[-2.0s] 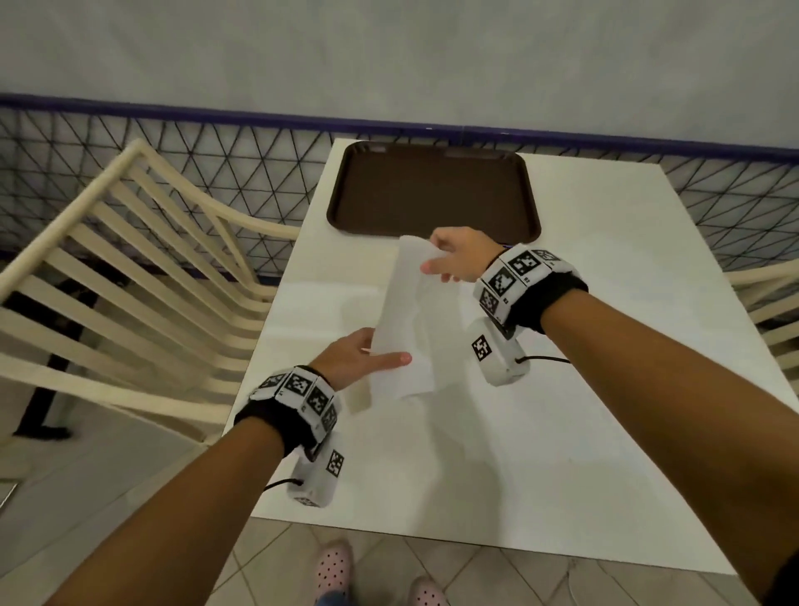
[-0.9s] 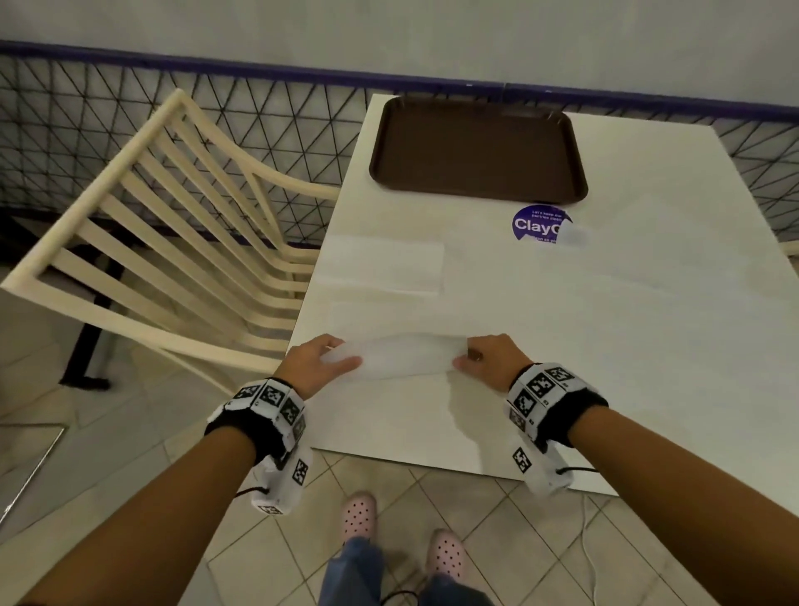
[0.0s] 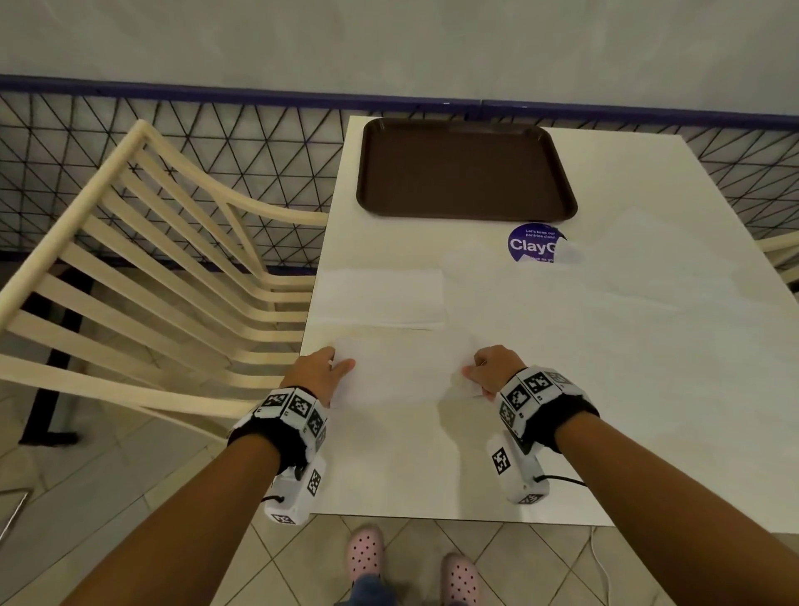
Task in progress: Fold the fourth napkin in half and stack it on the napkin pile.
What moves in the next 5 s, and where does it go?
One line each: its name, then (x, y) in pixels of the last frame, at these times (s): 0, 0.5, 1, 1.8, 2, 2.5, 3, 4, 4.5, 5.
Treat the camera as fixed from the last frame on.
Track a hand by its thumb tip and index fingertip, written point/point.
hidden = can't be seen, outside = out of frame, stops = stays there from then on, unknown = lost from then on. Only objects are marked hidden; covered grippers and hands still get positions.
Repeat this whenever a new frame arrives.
white paper napkin: (404, 366) (403, 368) (405, 365) (399, 371) (406, 371) (410, 372) (407, 375) (393, 309) (372, 235) (378, 288)
left hand: (352, 357)/(334, 372) (347, 352)/(330, 362) (362, 357)/(352, 332) (404, 383)/(402, 360) (391, 389)/(383, 363) (430, 416)/(429, 380) (359, 410)/(346, 396) (354, 315)/(373, 304) (319, 264)/(342, 244) (305, 345)/(332, 322)
right hand: (468, 370)/(483, 377) (467, 368)/(481, 374) (467, 369)/(481, 372) (412, 415)/(403, 378) (440, 422)/(427, 386) (461, 402)/(452, 386) (448, 392)/(447, 380) (435, 309)/(421, 301) (431, 250)/(404, 225) (428, 312)/(402, 282)

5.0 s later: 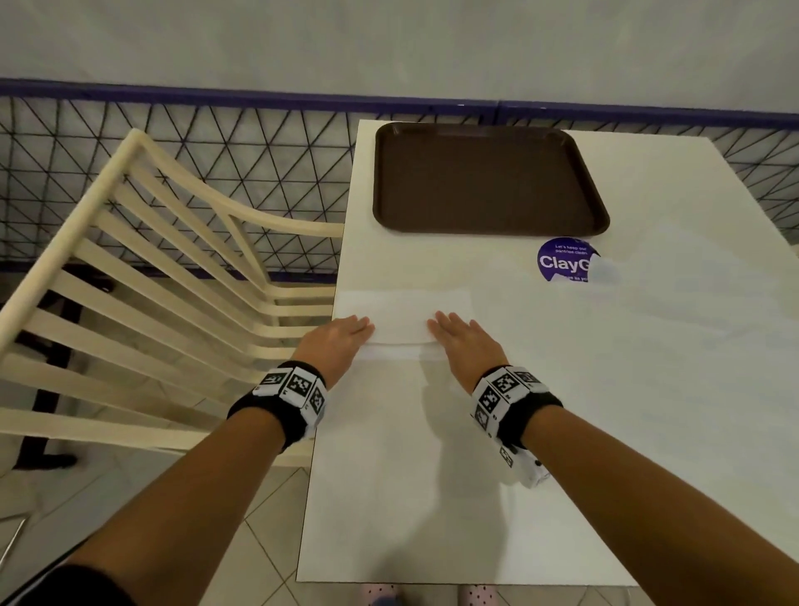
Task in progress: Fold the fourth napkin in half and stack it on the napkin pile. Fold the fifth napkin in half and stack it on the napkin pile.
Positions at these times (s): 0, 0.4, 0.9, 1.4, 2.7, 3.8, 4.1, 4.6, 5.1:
white paper napkin: hidden hidden (545, 363) (545, 363) (498, 380) (424, 448) (413, 436) (411, 440) (406, 439)
left hand: (324, 378)/(353, 353) (361, 355)/(373, 328) (413, 370)/(403, 355) (491, 424)/(495, 390) (475, 366)/(461, 356) (359, 458)/(349, 451) (352, 451)/(344, 457) (345, 450)/(332, 475) (343, 446)/(328, 474)
right hand: (459, 342)/(428, 309) (442, 354)/(428, 324) (509, 369)/(518, 332) (554, 399)/(538, 356) (512, 382)/(504, 365) (474, 417)/(484, 430) (457, 392)/(480, 394) (452, 396)/(476, 398) (447, 389)/(474, 396)

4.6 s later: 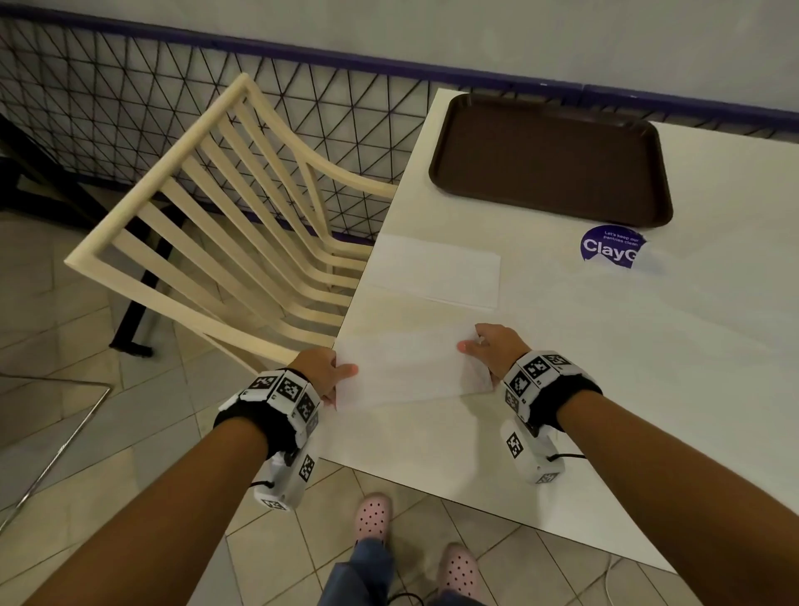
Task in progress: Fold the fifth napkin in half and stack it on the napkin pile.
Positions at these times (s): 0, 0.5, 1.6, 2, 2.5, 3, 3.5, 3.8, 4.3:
left hand: (356, 364)/(340, 379) (355, 360)/(338, 381) (412, 381)/(413, 342) (411, 376)/(413, 348) (409, 384)/(410, 342) (409, 388)/(409, 344) (399, 382)/(391, 344) (355, 395)/(340, 358) (424, 417)/(411, 381)
right hand: (462, 344)/(481, 345) (458, 337)/(480, 344) (452, 344)/(478, 351) (467, 350)/(489, 356) (464, 350)/(489, 354) (458, 343)/(468, 308) (436, 416)/(427, 377) (464, 413)/(456, 376) (461, 410)/(446, 379)

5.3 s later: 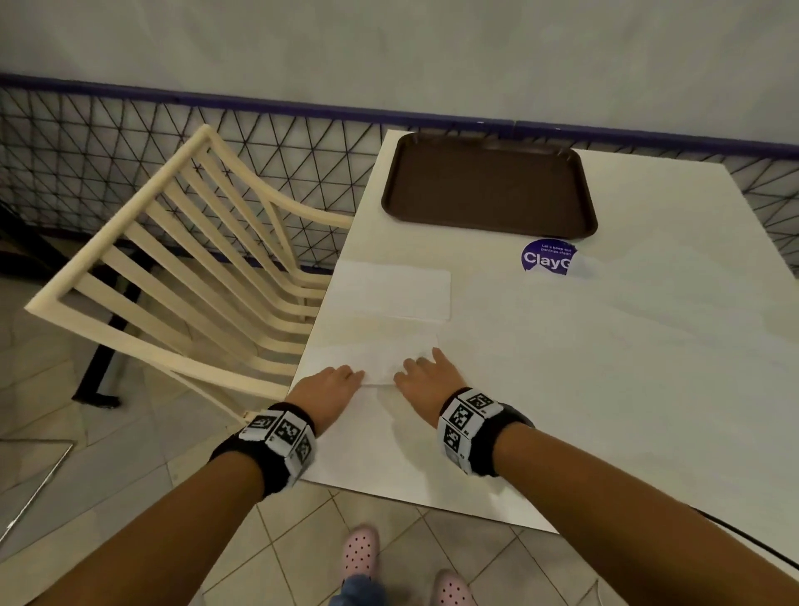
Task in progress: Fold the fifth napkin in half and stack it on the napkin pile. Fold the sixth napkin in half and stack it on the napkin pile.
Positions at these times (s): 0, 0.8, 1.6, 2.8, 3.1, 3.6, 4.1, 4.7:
white paper napkin: (381, 359) (397, 242) (387, 287) stops
white paper napkin: hidden hidden hidden (508, 363) (518, 353) (491, 394) (405, 425) (404, 385)
left hand: (343, 386)/(364, 361) (348, 258)/(374, 242) (344, 304)/(365, 285) (491, 367)/(498, 339) (497, 355)/(504, 318) (473, 379)/(463, 375) (379, 443)/(367, 433) (353, 395)/(347, 394)
right hand: (416, 383)/(406, 371) (444, 259)/(423, 242) (425, 317)/(413, 296) (542, 374)/(544, 363) (547, 355)/(543, 355) (521, 405)/(519, 410) (449, 428)/(449, 427) (462, 388)/(475, 396)

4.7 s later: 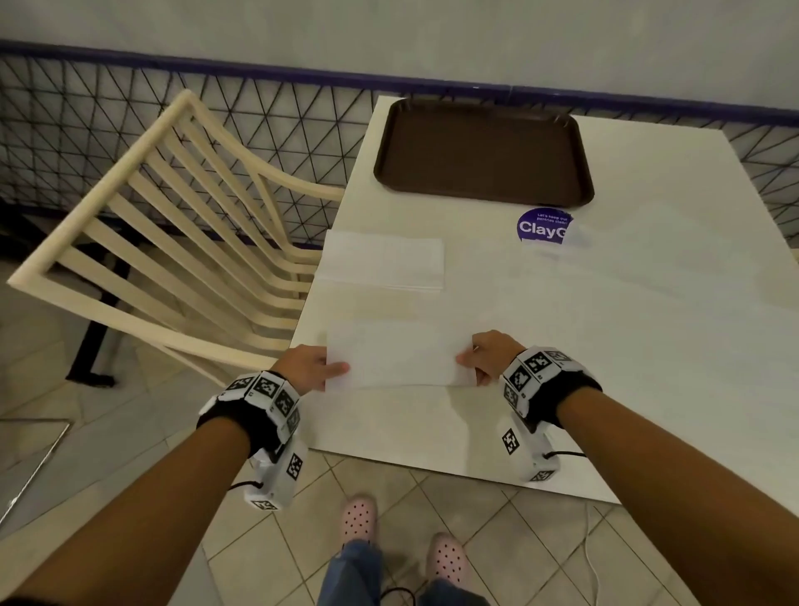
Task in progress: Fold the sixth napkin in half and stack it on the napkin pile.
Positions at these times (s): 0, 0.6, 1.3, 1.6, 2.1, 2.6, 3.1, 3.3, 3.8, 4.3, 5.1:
white paper napkin: (399, 355) (399, 353) (403, 353) (401, 352) (395, 353) (400, 352) (401, 355) (400, 356) (402, 351) (398, 349) (373, 224)
left hand: (349, 365)/(343, 365) (349, 355)/(324, 369) (349, 354)/(326, 355) (350, 358)/(380, 329) (394, 369)/(386, 340) (393, 371)/(386, 341) (410, 409)/(398, 407) (364, 410)/(353, 413) (373, 380)/(394, 334) (392, 381)/(392, 343) (362, 223)/(361, 228)
right hand: (458, 356)/(470, 363) (454, 348)/(472, 356) (452, 349)/(471, 354) (453, 349)/(472, 354) (436, 346)/(446, 306) (445, 403)/(446, 368) (449, 397)/(437, 366) (446, 393)/(436, 367) (432, 380)/(424, 358) (424, 365)/(414, 351) (387, 221)/(388, 222)

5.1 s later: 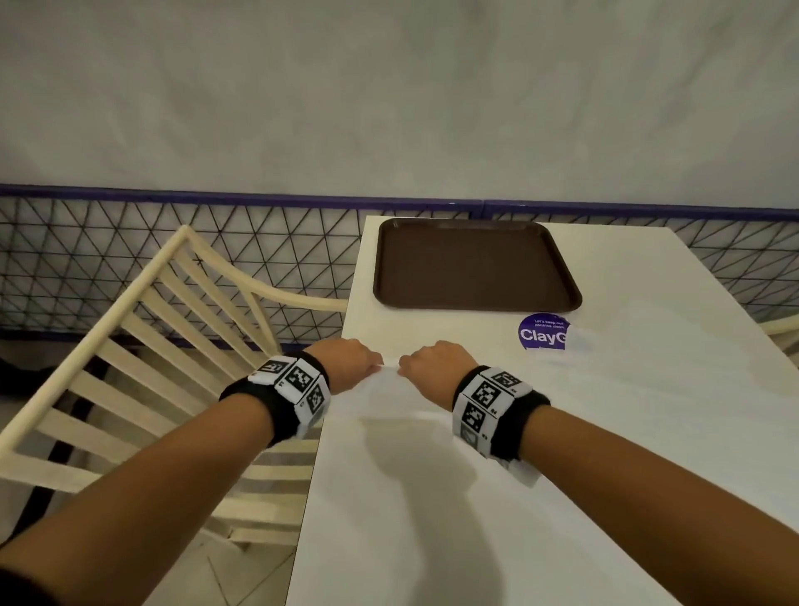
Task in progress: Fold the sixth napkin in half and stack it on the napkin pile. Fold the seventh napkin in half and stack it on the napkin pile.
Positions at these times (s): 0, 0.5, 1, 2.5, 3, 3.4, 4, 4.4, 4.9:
white paper napkin: (391, 362) (399, 331) (393, 379) (394, 388) stops
white paper napkin: hidden hidden hidden (519, 453) (530, 473) (546, 476) (507, 504) (456, 540) (469, 529)
left hand: (379, 362)/(375, 363) (356, 341)/(383, 320) (351, 395)/(382, 373) (492, 461)/(486, 439) (532, 512)/(527, 452) (527, 455)/(524, 448) (488, 510)/(497, 496) (444, 579)/(421, 576) (422, 574)/(420, 551)
right hand: (407, 361)/(404, 357) (453, 334)/(433, 327) (438, 397)/(419, 383) (546, 472)/(552, 438) (550, 498)/(544, 466) (559, 497)/(554, 450) (536, 517)/(530, 514) (498, 563)/(480, 525) (520, 532)/(525, 523)

